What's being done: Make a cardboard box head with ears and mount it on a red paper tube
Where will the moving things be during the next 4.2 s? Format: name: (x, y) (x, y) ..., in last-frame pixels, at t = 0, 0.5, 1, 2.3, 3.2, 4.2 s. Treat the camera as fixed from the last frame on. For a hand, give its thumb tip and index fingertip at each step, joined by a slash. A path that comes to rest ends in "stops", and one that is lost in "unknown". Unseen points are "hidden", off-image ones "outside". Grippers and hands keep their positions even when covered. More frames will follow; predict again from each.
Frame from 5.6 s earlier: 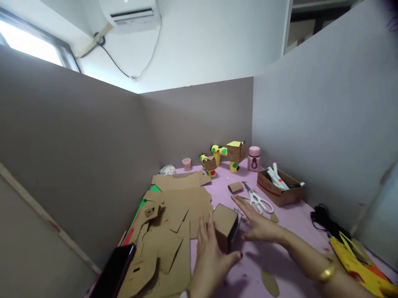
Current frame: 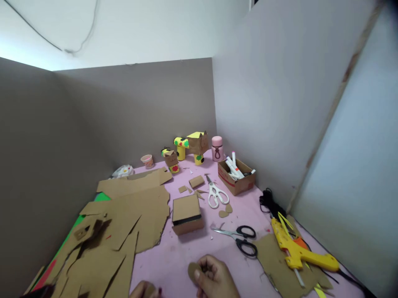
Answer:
oval cardboard ear piece: (195, 272) (199, 244) hidden (196, 247) (196, 247) hidden
yellow hot glue gun: (297, 252) (297, 252) (297, 252) (312, 238) hidden (304, 259)
black cord bundle: (270, 202) (270, 202) (270, 202) (270, 202) (223, 197) (240, 266)
right hand: (189, 266)/(194, 272) (201, 245)/(201, 239) outside/(177, 270) (317, 263)/(306, 235) unknown

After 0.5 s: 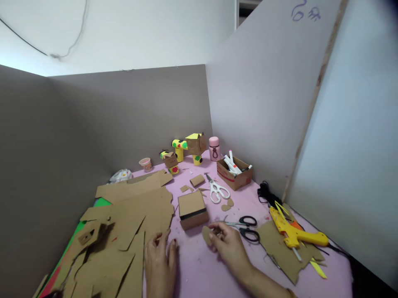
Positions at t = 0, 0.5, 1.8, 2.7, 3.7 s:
yellow hot glue gun: (293, 233) (293, 233) (308, 218) hidden (301, 232)
black cord bundle: (267, 194) (267, 194) (267, 194) (227, 190) (250, 239)
left hand: (173, 242)/(169, 232) (210, 273)/(205, 246) (253, 240)/(244, 212) (236, 200)/(231, 173) (204, 201)/(244, 207)
right hand: (211, 235)/(210, 230) (208, 274)/(194, 253) (313, 237)/(303, 217) unknown

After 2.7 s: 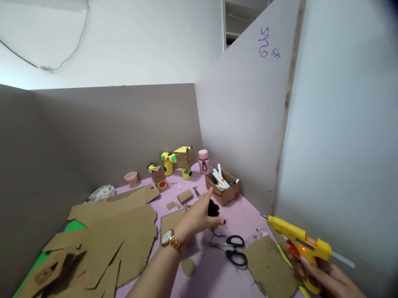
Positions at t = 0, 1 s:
black cord bundle: (213, 209) (229, 270)
left hand: (221, 220)/(217, 190) (184, 224)/(225, 231)

